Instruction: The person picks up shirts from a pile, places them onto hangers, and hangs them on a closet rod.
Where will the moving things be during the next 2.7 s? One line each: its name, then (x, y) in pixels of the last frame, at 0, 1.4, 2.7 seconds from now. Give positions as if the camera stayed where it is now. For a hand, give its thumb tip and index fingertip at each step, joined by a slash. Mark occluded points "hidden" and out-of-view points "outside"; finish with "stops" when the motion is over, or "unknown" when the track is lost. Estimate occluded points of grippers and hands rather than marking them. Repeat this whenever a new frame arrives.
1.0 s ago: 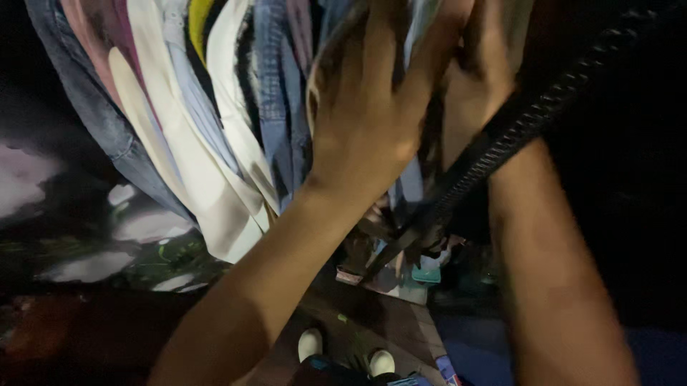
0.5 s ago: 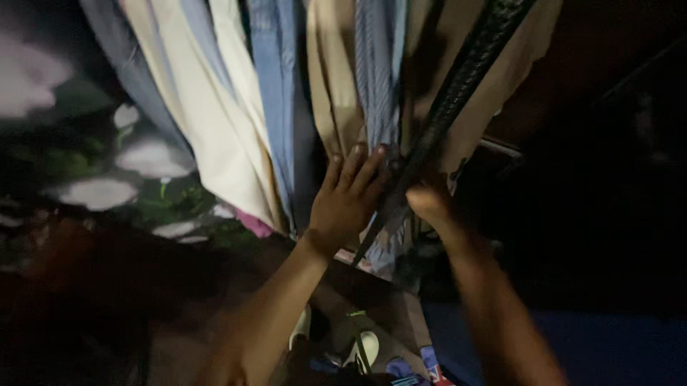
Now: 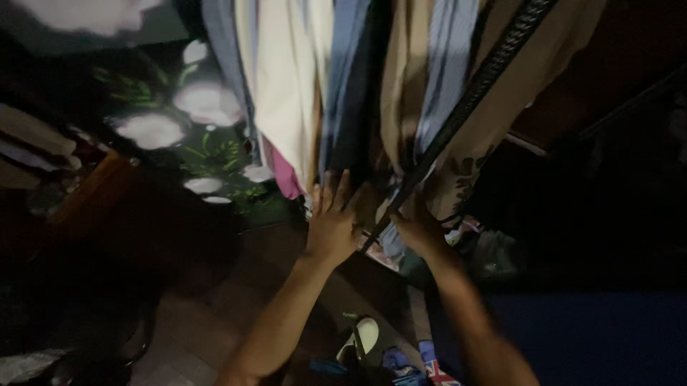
left hand: (360, 220)/(364, 186) outside outside
right hand: (390, 210)/(410, 184) outside outside

